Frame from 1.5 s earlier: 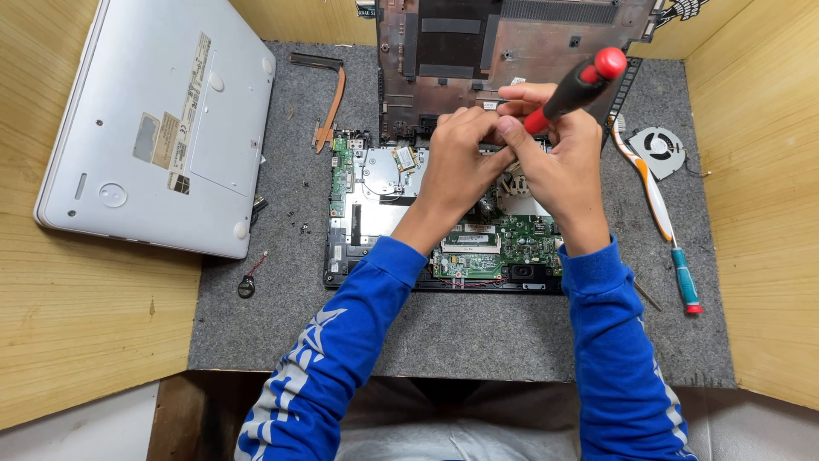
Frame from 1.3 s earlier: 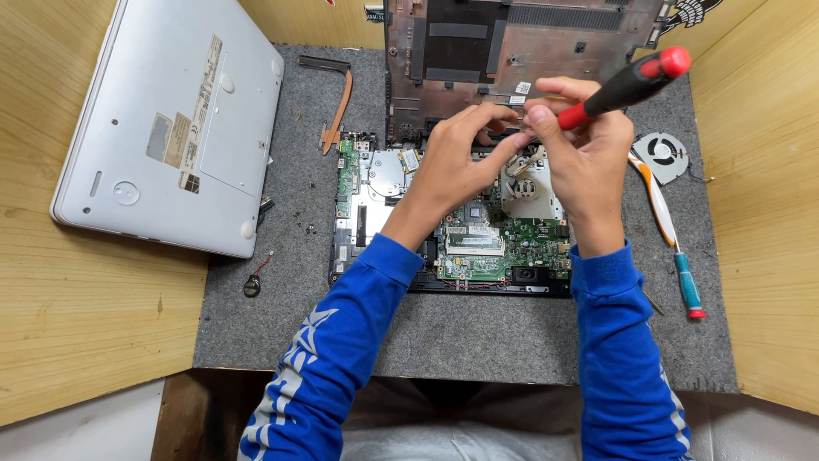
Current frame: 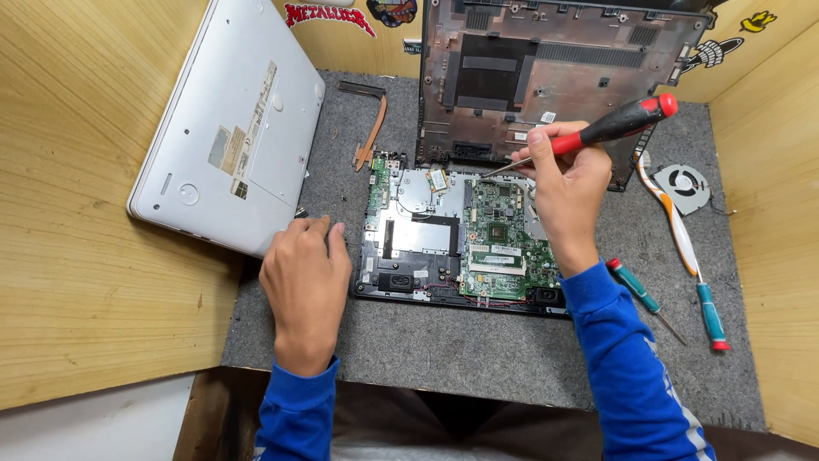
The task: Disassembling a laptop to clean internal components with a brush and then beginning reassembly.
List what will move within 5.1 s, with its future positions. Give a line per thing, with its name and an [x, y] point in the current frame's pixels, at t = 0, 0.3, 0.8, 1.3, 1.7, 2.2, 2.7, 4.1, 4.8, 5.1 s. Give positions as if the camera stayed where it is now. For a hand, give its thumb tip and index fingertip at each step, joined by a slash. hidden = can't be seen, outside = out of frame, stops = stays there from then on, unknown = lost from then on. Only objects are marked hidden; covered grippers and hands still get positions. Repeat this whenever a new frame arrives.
large red and black screwdriver: [586, 137] [527, 117] [521, 112] [522, 102] [505, 107] [496, 96] [495, 100] [489, 98] [509, 106] [500, 108]
left hand: [337, 227]/[330, 224] [436, 154]/[446, 146] [469, 170]/[483, 153] [470, 168]/[484, 156] [474, 162]/[483, 158] [475, 160]/[480, 156] [480, 159]/[486, 149] [481, 156]/[488, 150] [485, 154]/[483, 155] [485, 159]/[489, 157]
right hand: [533, 125]/[535, 132] [476, 126]/[489, 128] [479, 124]/[491, 124] [478, 115]/[489, 115] [463, 129]/[471, 120] [477, 107]/[501, 86] [481, 117]/[497, 59] [482, 113]/[472, 81] [483, 114]/[474, 79] [475, 119]/[469, 72]

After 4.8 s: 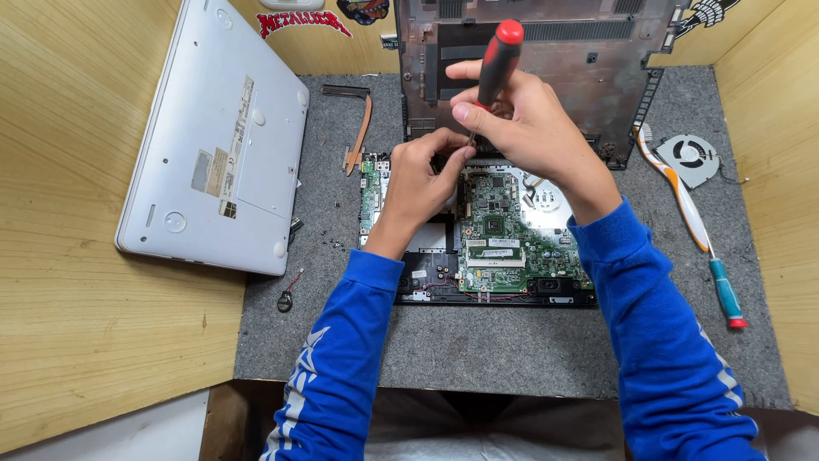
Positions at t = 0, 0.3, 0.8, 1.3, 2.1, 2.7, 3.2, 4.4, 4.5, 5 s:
large red and black screwdriver: [486, 97] [477, 101] [490, 78] [533, 49] [639, 184] [662, 172] [674, 166] [535, 222] [536, 216] [540, 224]
left hand: [470, 149]/[469, 149] [469, 154]/[475, 150] [435, 142]/[448, 136] [448, 161]/[447, 170] [335, 240]/[320, 268] [474, 247]/[453, 229] [472, 252]/[455, 232] [456, 287]/[474, 268] [453, 291]/[471, 273] [466, 285]/[473, 270]
right hand: [459, 110]/[448, 73] [451, 116]/[442, 67] [475, 98]/[465, 56] [507, 66]/[510, 17] [633, 199]/[654, 158] [652, 177]/[675, 153] [661, 170]/[689, 151] [525, 227]/[540, 199] [528, 222]/[542, 194] [535, 230]/[549, 195]

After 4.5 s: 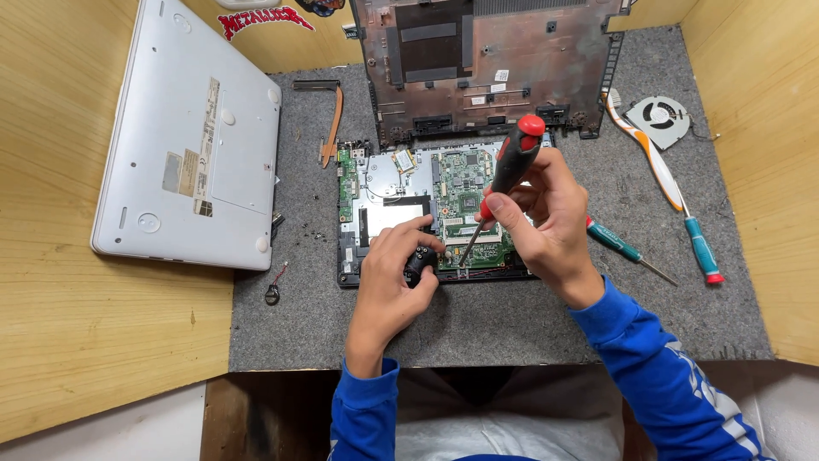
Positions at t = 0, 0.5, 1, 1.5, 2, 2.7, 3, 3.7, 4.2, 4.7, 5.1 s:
large red and black screwdriver: [499, 190] [504, 197] [503, 200] [503, 202] [504, 206] [515, 216] [514, 219] stops
left hand: [429, 271]/[444, 252] [440, 264]/[446, 249] [428, 247]/[443, 247] [430, 247]/[443, 246] [464, 286]/[451, 247] [463, 286]/[459, 253] [463, 284]/[457, 253] [463, 284]/[455, 253] [461, 283]/[455, 254] [449, 270]/[464, 265] [449, 272]/[463, 264]
right hand: [491, 196]/[504, 167] [499, 203]/[510, 167] [494, 206]/[509, 173] [494, 209]/[508, 175] [497, 214]/[507, 176] [511, 221]/[530, 187] [508, 224]/[529, 188] [500, 233]/[522, 198] stops

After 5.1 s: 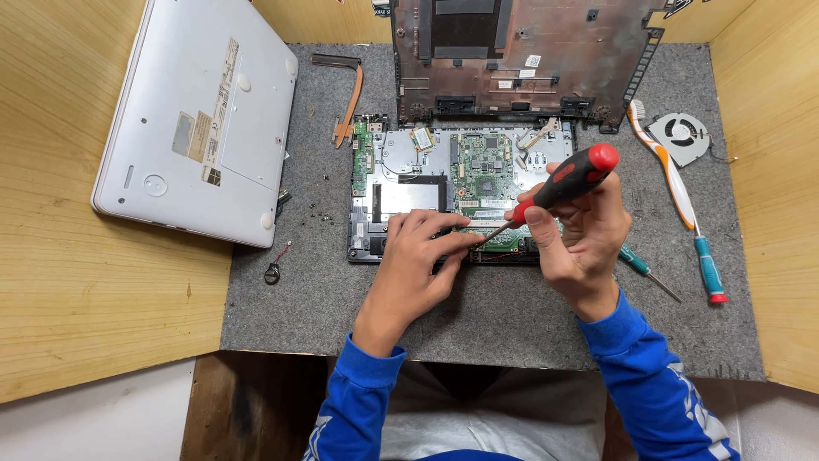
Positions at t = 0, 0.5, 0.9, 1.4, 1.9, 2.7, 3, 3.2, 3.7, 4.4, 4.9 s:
large red and black screwdriver: [539, 201] [537, 205] [537, 208] [532, 215] [519, 197] [497, 203] [504, 194] [511, 201] [508, 202] [506, 186] [510, 188]
left hand: [464, 252]/[480, 245] [464, 252]/[480, 245] [465, 251]/[481, 246] [465, 255]/[481, 246] [486, 237]/[507, 217] [483, 240]/[483, 240] [491, 226]/[501, 211] [497, 236]/[508, 239] [496, 245]/[500, 235] [542, 181]/[501, 169] [519, 165]/[551, 123]
right hand: [529, 208]/[553, 169] [527, 213]/[552, 173] [527, 216]/[551, 177] [520, 224]/[549, 182] [516, 208]/[510, 185] [476, 220]/[483, 195] [488, 211]/[482, 194] [493, 219]/[483, 203] [488, 221]/[500, 171] [493, 218]/[492, 171] [493, 210]/[487, 204]

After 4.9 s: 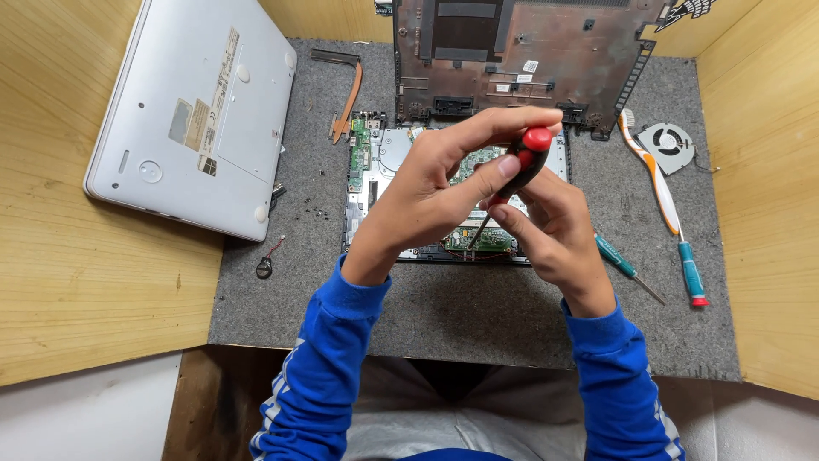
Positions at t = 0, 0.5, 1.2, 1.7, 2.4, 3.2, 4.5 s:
large red and black screwdriver: [511, 183] [521, 175] [506, 214] [523, 180] [498, 198] [499, 200] [519, 174]
left hand: [522, 160]/[555, 119] [567, 170]/[530, 149] [547, 225]/[538, 184] [527, 182]/[556, 134] [562, 209]/[492, 163] [533, 203]/[524, 170] [522, 183]/[542, 130]
right hand: [492, 206]/[486, 200] [506, 205]/[504, 195] [498, 230]/[495, 227] [505, 219]/[517, 143] [496, 213]/[493, 204] [499, 228]/[476, 218] [490, 224]/[481, 201]

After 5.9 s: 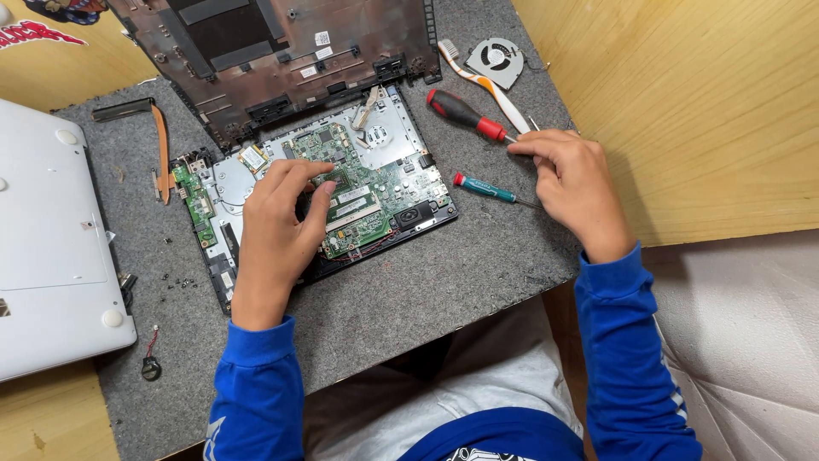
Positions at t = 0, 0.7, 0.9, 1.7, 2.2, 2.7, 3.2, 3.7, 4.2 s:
large red and black screwdriver: [481, 124] [469, 143] stops
small teal screwdriver with red cap: [498, 193] [398, 207] [321, 214] [333, 217] [334, 216] [328, 221] [332, 213] [358, 218] [352, 206]
left hand: [330, 182]/[334, 167] [302, 216]/[311, 202] [305, 228]/[297, 186] [327, 235]/[313, 188] [328, 240]/[314, 192] [307, 233]/[307, 188] [312, 227]/[297, 183] [327, 209]/[335, 189] [321, 219]/[325, 194]
right hand: [542, 155]/[507, 148] [388, 232]/[374, 203] [307, 236]/[299, 214] [322, 230]/[316, 211] [326, 227]/[318, 212] [334, 231]/[315, 214] [339, 222]/[331, 218] [361, 239]/[340, 218] [340, 212]/[343, 206]

